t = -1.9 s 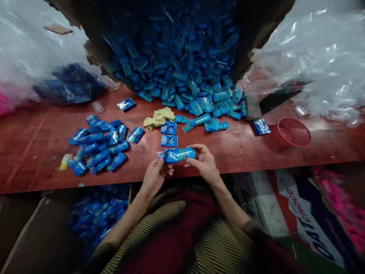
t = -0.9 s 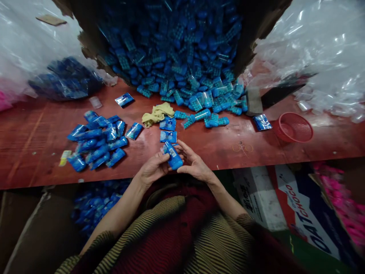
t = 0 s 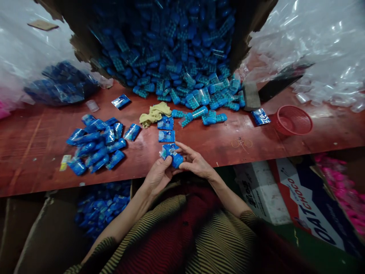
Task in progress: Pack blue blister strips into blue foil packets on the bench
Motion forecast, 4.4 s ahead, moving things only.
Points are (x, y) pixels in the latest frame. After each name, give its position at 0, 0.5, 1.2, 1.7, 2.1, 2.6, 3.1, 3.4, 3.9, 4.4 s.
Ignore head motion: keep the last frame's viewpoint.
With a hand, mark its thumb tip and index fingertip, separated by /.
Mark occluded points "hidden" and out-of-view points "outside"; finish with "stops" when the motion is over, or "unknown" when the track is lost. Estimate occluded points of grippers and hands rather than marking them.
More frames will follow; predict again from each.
left hand: (174, 155)/(178, 155) (172, 153)/(175, 152) (167, 152)/(167, 150) (159, 149)/(159, 155) (170, 150)/(172, 149) (171, 150)/(172, 150) (160, 146)/(163, 149) (166, 147)/(167, 148) (171, 151)/(173, 152) (171, 152)/(174, 152)
right hand: (178, 168)/(173, 143) (178, 160)/(172, 144) (178, 157)/(175, 148) (174, 159)/(173, 149) (177, 156)/(176, 148) (179, 152)/(178, 150) (175, 155)/(177, 151) (176, 155)/(178, 152) (179, 152)/(178, 146) (178, 156)/(174, 146)

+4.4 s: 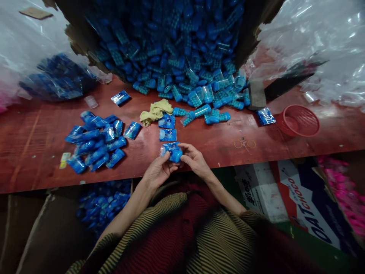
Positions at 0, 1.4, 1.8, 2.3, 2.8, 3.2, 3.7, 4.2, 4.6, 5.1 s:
filled blue foil packet: (133, 130) (133, 130) (133, 130) (133, 130) (133, 130) (133, 130) (133, 130) (130, 127) (125, 128) (127, 131)
left hand: (172, 152)/(175, 152) (159, 149)/(160, 149) (169, 151)/(170, 150) (170, 155)/(173, 155) (172, 154)/(176, 156) (172, 154)/(173, 154) (134, 144)/(140, 144) (146, 134)/(138, 124) (139, 136)/(135, 129) (158, 154)/(156, 146)
right hand: (179, 156)/(176, 146) (174, 159)/(176, 152) (174, 160)/(177, 146) (178, 161)/(173, 145) (177, 159)/(173, 148) (174, 160)/(170, 150) (173, 148)/(171, 139) (165, 137)/(164, 131) (150, 113)/(148, 114) (178, 150)/(176, 148)

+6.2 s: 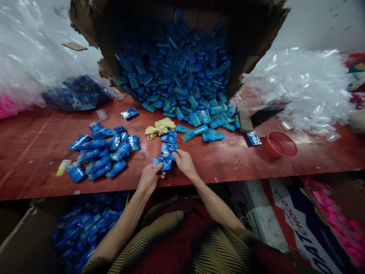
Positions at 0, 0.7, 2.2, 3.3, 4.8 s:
blue candy bottle: (189, 135) (189, 135) (184, 148) (188, 149) (183, 160)
blue foil packet: (163, 163) (166, 158) (169, 161) (171, 161) (168, 160)
left hand: (165, 163)/(162, 165) (170, 157)/(168, 160) (163, 155)/(163, 163) (168, 159)/(169, 164) (162, 157)/(164, 162)
right hand: (172, 153)/(172, 158) (173, 153)/(172, 153) (182, 152)/(181, 144) (176, 160)/(172, 149) (184, 164)/(179, 156)

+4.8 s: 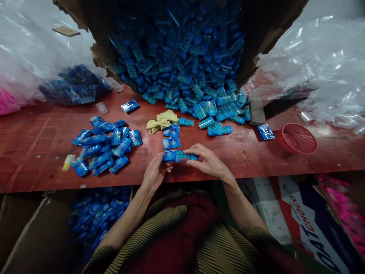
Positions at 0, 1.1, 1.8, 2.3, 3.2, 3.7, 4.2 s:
blue candy bottle: (186, 157) (184, 156) (182, 162) (183, 162) (184, 160) (185, 161) (186, 166)
right hand: (186, 162)/(182, 153) (186, 162)/(181, 154) (183, 167)/(180, 158) (183, 167)/(182, 158) (185, 165)/(184, 157) (184, 166)/(183, 159) (186, 170)/(184, 163)

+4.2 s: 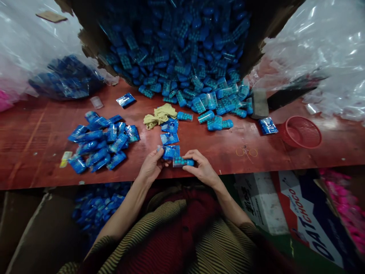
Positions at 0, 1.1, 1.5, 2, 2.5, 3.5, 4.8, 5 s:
blue foil packet: (166, 153) (169, 153) (167, 153) (167, 153) (171, 153) (174, 152) (176, 157) (176, 157)
left hand: (165, 148)/(166, 154) (164, 147)/(167, 154) (163, 148)/(166, 152) (163, 147)/(165, 150) (168, 147)/(168, 148) (177, 151)/(181, 148) (184, 155)/(187, 155) (184, 159)/(187, 156)
right hand: (184, 167)/(182, 159) (183, 162)/(181, 154) (183, 163)/(179, 154) (183, 163)/(181, 154) (179, 162)/(176, 154) (183, 167)/(187, 134) (185, 173)/(179, 141) (186, 176)/(179, 144)

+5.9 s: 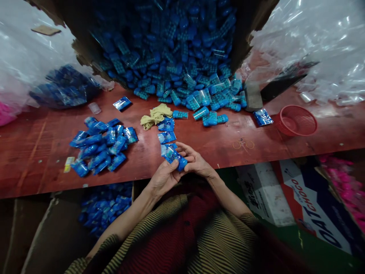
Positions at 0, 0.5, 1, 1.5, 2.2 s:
blue candy bottle: (180, 162) (177, 157) (167, 157) hidden hidden
blue foil packet: (172, 155) (170, 153) (161, 155) hidden hidden
left hand: (181, 159)/(184, 149) (176, 157)/(179, 153) (164, 156)/(168, 152) (147, 149)/(150, 148) (158, 123)/(155, 114)
right hand: (181, 171)/(176, 144) (179, 163)/(175, 146) (174, 168)/(169, 148) (173, 151)/(173, 147) (174, 150)/(170, 147)

